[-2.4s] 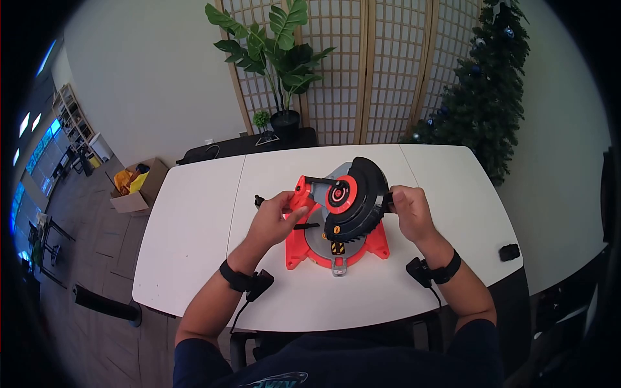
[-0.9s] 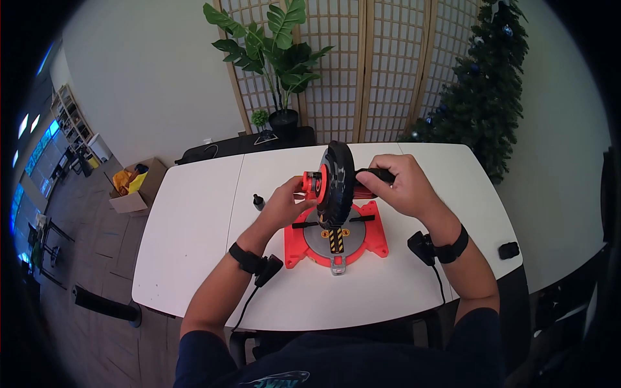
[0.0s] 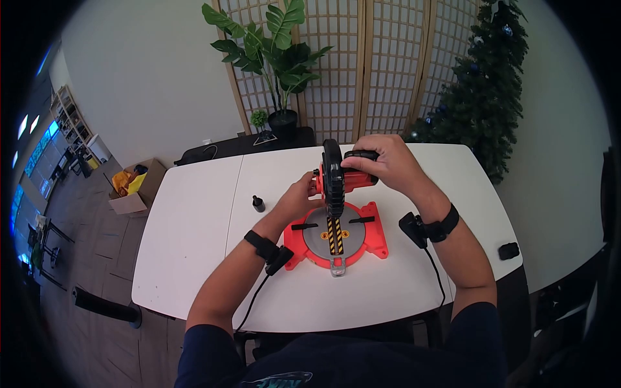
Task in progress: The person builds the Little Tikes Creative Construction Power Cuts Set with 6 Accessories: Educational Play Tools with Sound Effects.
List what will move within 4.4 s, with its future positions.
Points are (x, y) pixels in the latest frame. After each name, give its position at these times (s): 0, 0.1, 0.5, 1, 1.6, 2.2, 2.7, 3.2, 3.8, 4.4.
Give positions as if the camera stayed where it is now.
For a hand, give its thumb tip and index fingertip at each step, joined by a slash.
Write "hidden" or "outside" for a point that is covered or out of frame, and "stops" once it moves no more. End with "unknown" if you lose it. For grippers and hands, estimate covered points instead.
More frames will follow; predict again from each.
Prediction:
black and orange toy saw head: (337, 178) (337, 178) (342, 176) (338, 181) (337, 184) (338, 191) (339, 196) (340, 197) (341, 198) (343, 207)
left hand: (326, 202)/(322, 177) (328, 204)/(326, 175) (327, 210)/(327, 172) (335, 204)/(333, 169) (333, 209)/(338, 180) (332, 205)/(336, 187) (330, 204)/(335, 186) (327, 206)/(329, 181) (325, 208)/(326, 187) (323, 215)/(326, 189)
right hand: (346, 161)/(358, 157) (345, 159)/(361, 158) (350, 154)/(364, 155) (348, 164)/(359, 161) (344, 169)/(363, 168) (346, 187)/(366, 182) (348, 197)/(367, 190) (351, 198)/(368, 190) (355, 204)/(373, 190) (358, 227)/(378, 209)

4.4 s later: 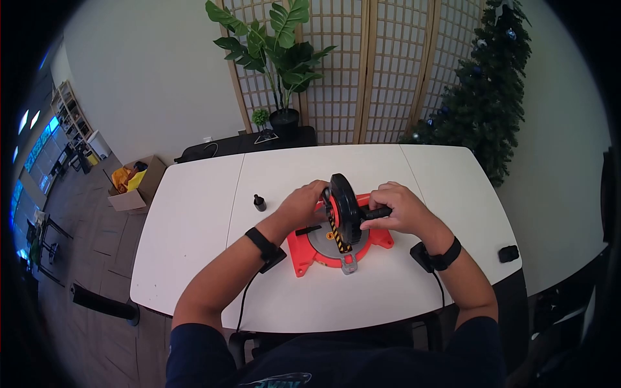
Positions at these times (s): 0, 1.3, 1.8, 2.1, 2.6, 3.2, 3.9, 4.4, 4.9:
left hand: (325, 215)/(328, 189) (320, 214)/(328, 183) (323, 207)/(326, 183) (325, 205)/(325, 187) (321, 205)/(325, 188) (325, 229)/(306, 190) (310, 268)/(295, 212) (306, 266)/(294, 213) (299, 256)/(292, 212)
right hand: (361, 228)/(381, 210) (366, 247)/(379, 226) (369, 211)/(375, 194) unknown

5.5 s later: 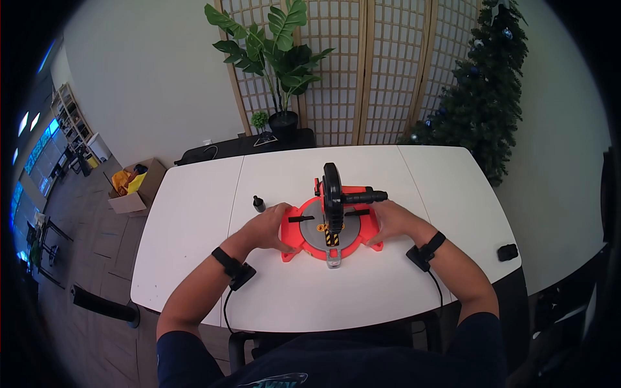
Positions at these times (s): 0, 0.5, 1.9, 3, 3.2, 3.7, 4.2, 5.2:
black screw knob: (259, 204) hidden (296, 224) (359, 247) (374, 224) (374, 216) (374, 214) (375, 205)
left hand: (292, 250)/(289, 207) (289, 218)/(275, 189) (290, 228)/(291, 208) (299, 244)/(301, 224) (295, 239)/(292, 209) (296, 253)/(289, 207) (295, 251)/(289, 208) (295, 246)/(295, 199)
right hand: (370, 242)/(360, 205) (371, 243)/(361, 203) (364, 248)/(364, 232) (362, 253)/(359, 245) (371, 234)/(365, 225) (370, 241)/(372, 213) (376, 243)/(370, 210) (369, 220)/(372, 199)

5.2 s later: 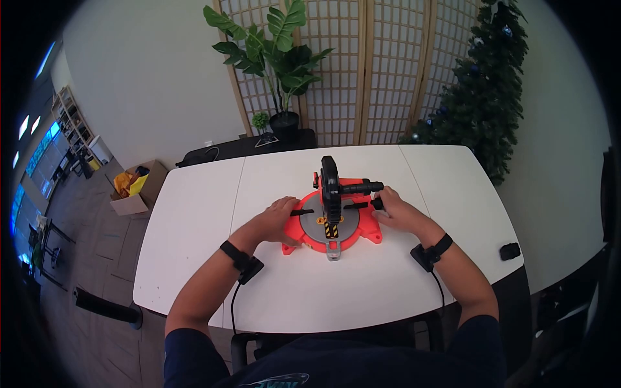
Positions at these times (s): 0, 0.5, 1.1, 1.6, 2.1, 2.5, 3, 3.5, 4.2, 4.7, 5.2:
black and orange toy saw head: (332, 188) (332, 188) (332, 188) (333, 188) (334, 188) (334, 187) (334, 187) (336, 187) (332, 180) stops
black screw knob: (377, 204) (356, 246) (347, 270) (347, 264) (344, 271) (343, 270) (343, 269) (343, 268) (346, 264) stops
right hand: (372, 219)/(374, 198) (354, 250)/(352, 241) (347, 263)/(343, 266) (343, 262)/(343, 264) (340, 268)/(341, 272) (341, 266)/(340, 269) (343, 264)/(341, 267) (343, 263)/(340, 265) (343, 257)/(341, 261) (344, 251)/(340, 256) (345, 252)/(339, 255)

